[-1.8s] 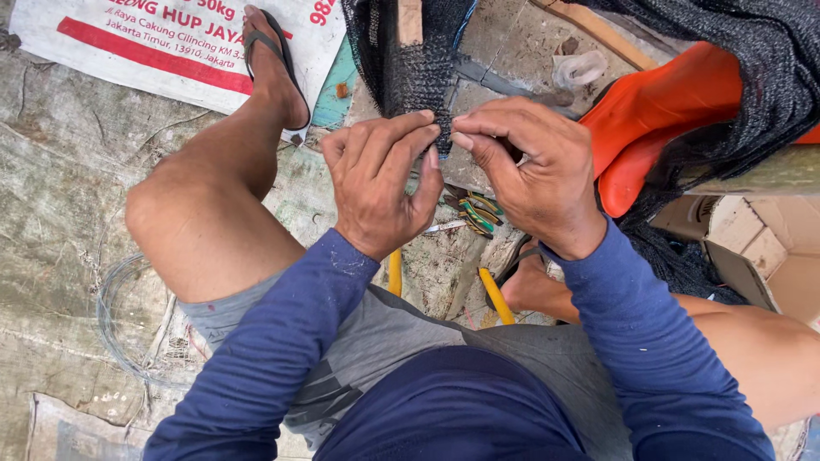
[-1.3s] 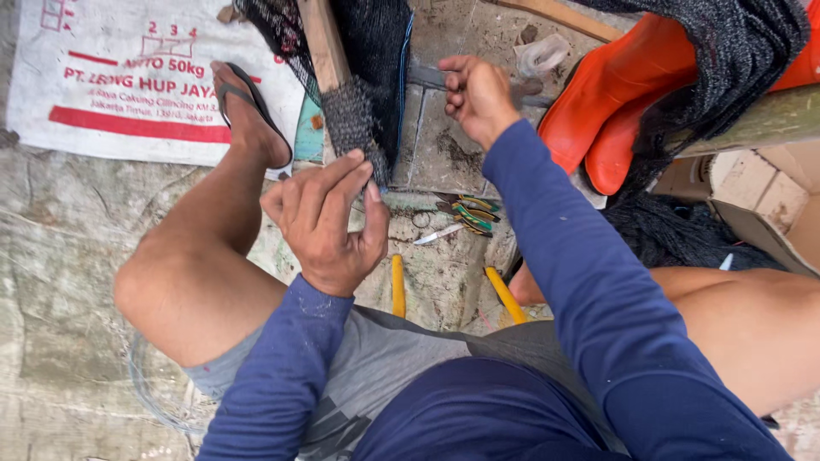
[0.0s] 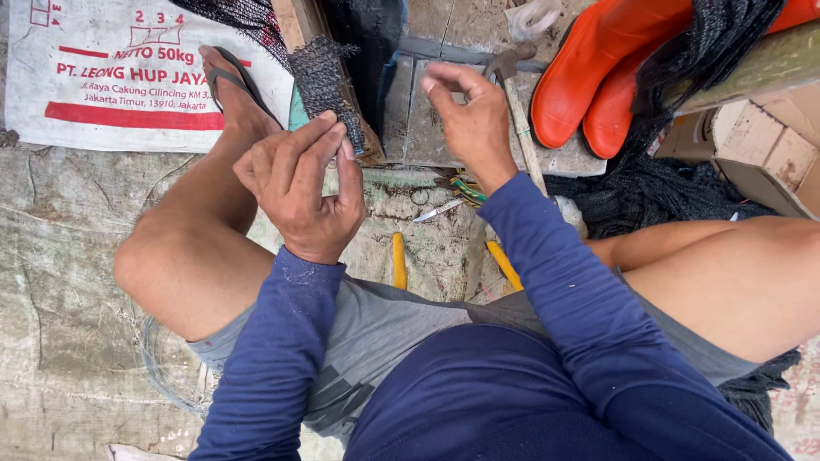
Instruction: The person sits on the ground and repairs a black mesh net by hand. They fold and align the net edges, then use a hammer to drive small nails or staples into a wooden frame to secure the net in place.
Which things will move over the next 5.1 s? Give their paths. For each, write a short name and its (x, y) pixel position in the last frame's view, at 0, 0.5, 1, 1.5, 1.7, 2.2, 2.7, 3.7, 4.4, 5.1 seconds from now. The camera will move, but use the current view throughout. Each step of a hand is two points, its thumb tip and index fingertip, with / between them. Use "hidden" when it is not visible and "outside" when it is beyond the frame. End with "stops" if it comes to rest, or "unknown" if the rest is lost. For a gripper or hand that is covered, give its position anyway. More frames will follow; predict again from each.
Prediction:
claw hammer with wooden handle: (515, 105) (515, 105) (515, 105) hidden hidden hidden hidden (513, 79) outside (513, 116)
wooden slat frame: (320, 67) (311, 80) (300, 90) (273, 101) (274, 99) (278, 98) (287, 92) (311, 64) (288, 34) (327, 55)
black mesh net: (340, 70) (317, 75) (300, 90) (273, 101) (274, 99) (278, 98) (287, 92) (307, 65) (305, 43) (320, 57)
small metal nail: hidden (428, 127) hidden hidden hidden hidden hidden (347, 114) (354, 120) (371, 117)
left hand: (343, 144)/(339, 131) (350, 148)/(332, 128) (353, 147)/(324, 127) (347, 137)/(319, 122) (347, 144)/(320, 121) (354, 148)/(323, 117) (357, 127)/(338, 112) (356, 126)/(345, 118) (366, 130)/(357, 120) (378, 126)/(370, 119)
right hand: (432, 85)/(434, 70) (426, 92)/(413, 48) (345, 105)/(352, 59) (344, 111)/(358, 56) (353, 99)/(371, 43) (352, 99)/(371, 41) (360, 104)/(382, 33) (530, 135)/(550, 112) (543, 111)/(545, 113) (550, 240)/(539, 175)

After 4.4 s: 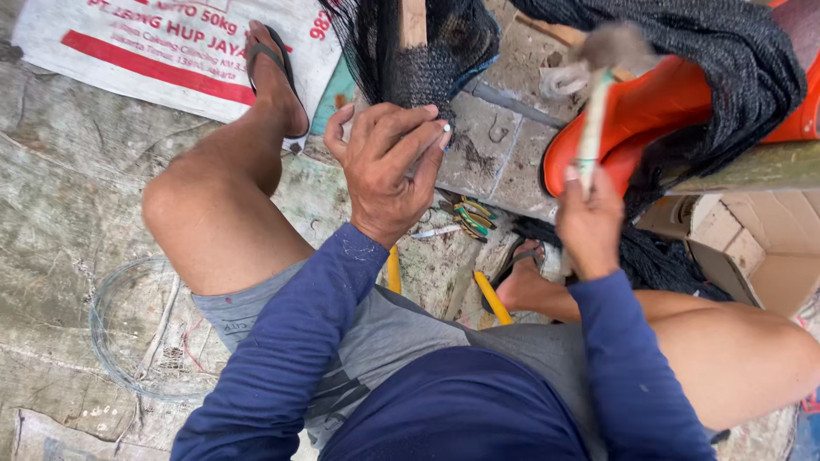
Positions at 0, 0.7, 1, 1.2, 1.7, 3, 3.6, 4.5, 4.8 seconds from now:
claw hammer with wooden handle: (600, 92) (581, 148) (603, 147) (533, 165) (591, 162) (527, 163) (626, 149) (609, 169) (633, 156)
wooden slat frame: (413, 51) (438, 75) (435, 78) (438, 78) (434, 84) (433, 87) (436, 89) (433, 82) (436, 78)
black mesh net: (423, 61) (432, 74) (429, 78) (436, 78) (430, 83) (433, 85) (436, 87) (433, 80) (436, 76)
small metal nail: (446, 128) (462, 128) (461, 127) (462, 125) (462, 120) hidden (455, 123) stops
left hand: (443, 142)/(443, 130) (456, 141)/(457, 131) (453, 141)/(454, 129) (452, 141)/(453, 127) (451, 136)/(450, 128) (459, 140)/(407, 84) (456, 146)/(394, 81) stops
right hand: (567, 175)/(566, 178) (591, 258)/(603, 194) (602, 246)/(614, 186) (592, 255)/(590, 194) (587, 243)/(594, 194) (582, 253)/(586, 206) (615, 259)/(640, 208) (586, 243)/(606, 200) (602, 255)/(622, 208)

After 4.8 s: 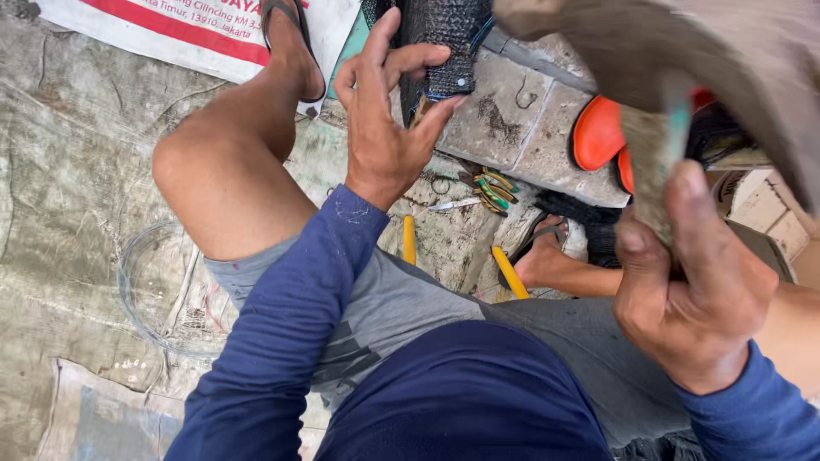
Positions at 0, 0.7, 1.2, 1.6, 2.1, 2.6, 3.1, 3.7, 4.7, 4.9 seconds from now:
claw hammer with wooden handle: (660, 115) (646, 61) (523, 90) (525, 132) stops
wooden slat frame: (442, 28) (454, 22) outside outside (471, 2) (528, 22) outside outside outside outside
black mesh net: (442, 26) (457, 20) outside outside (478, 11) (530, 12) outside outside outside outside
left hand: (456, 109)/(389, 30) (462, 105)/(400, 24) (461, 111)/(417, 26) (463, 110)/(428, 25) (418, 67)/(368, 5) (304, 33)/(297, 41) (442, 99)/outside (375, 93)/(397, 51) (465, 90)/outside (391, 99)/(411, 17)
right hand: (618, 223)/(644, 170) (624, 170)/(650, 124) (534, 132)/(543, 105) (456, 145)/(479, 85) (449, 107)/(453, 112) (570, 135)/(571, 116) (644, 158)/(653, 119) (658, 153)/(670, 131) (680, 157)/(681, 150) (691, 153)/(691, 127)

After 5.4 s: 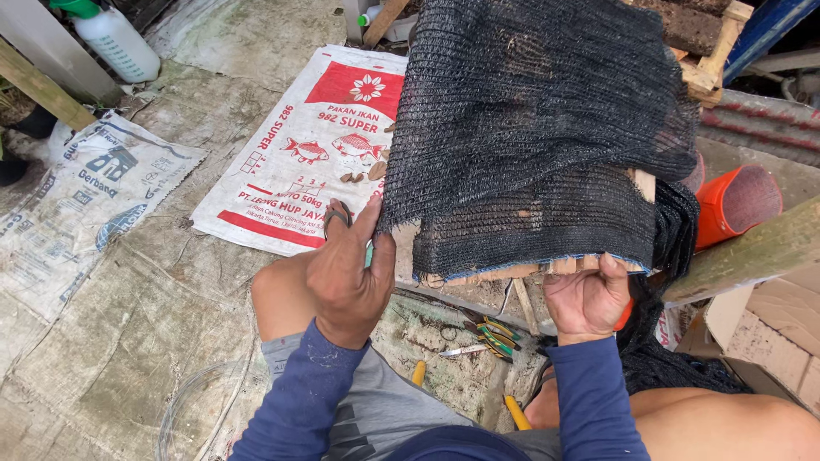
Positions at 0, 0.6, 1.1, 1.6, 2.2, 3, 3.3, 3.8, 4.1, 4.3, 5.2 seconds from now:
wooden slat frame: (536, 147) (540, 137) (525, 156) (496, 183) (484, 183) (478, 190) (460, 211) (449, 233) (448, 232) (446, 228) (446, 225)
black mesh net: (538, 128) (549, 125) (533, 152) (501, 173) (480, 174) (487, 184) (469, 200) (453, 223) (452, 225) (448, 216) (454, 220)
left hand: (383, 232)/(376, 201) (383, 240)/(386, 221) (394, 231)/(395, 219) (383, 241)/(386, 232) (386, 241)/(384, 229) (367, 230)/(363, 230) (374, 245)/(379, 248) (379, 268)/(383, 280) (383, 271)/(389, 281) stops
right hand: (604, 259)/(607, 253) (608, 254)/(606, 225) (584, 247)/(579, 234) (551, 251)/(543, 235) (558, 249)/(547, 233) (521, 260)/(515, 247) (497, 270)/(491, 262) (481, 291)/(475, 297) (481, 242)/(481, 228) (451, 239)/(444, 224) (471, 262)/(465, 257)

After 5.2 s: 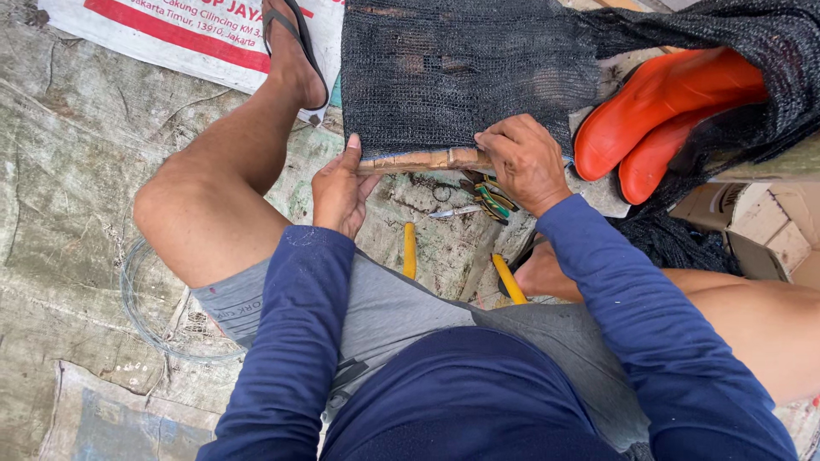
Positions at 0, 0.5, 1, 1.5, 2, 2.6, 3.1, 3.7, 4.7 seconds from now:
wooden slat frame: (455, 74) (464, 79) (461, 81) (452, 87) (447, 101) (455, 109) (458, 107) (469, 80) (461, 105)
black mesh net: (468, 67) (476, 73) (472, 73) (459, 83) (449, 100) (455, 108) (458, 107) (465, 85) (458, 112)
left hand: (351, 139)/(365, 151) (349, 138)/(366, 148) (346, 138)/(362, 149) (345, 140)/(362, 151) (343, 139)/(362, 149) (347, 144)/(366, 154) (354, 145)/(369, 152) (379, 111)/(386, 119) (412, 138)/(414, 140)
right hand: (487, 146)/(480, 139) (477, 178)/(477, 148) (491, 151)/(483, 134) (475, 157)/(472, 144) (476, 172)/(471, 160) (467, 179)/(472, 168) (471, 167)/(467, 183) (478, 132)/(470, 138) (469, 132)/(463, 142)

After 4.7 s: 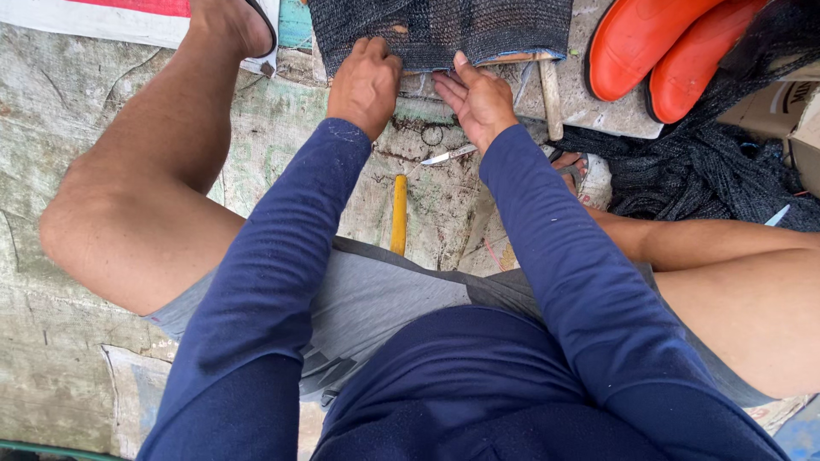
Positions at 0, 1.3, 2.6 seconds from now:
left hand: (383, 74)/(387, 75) (395, 86)/(391, 72) (395, 91)/(394, 74)
right hand: (459, 55)/(454, 66) (467, 49)/(465, 63) (466, 71)/(465, 76)

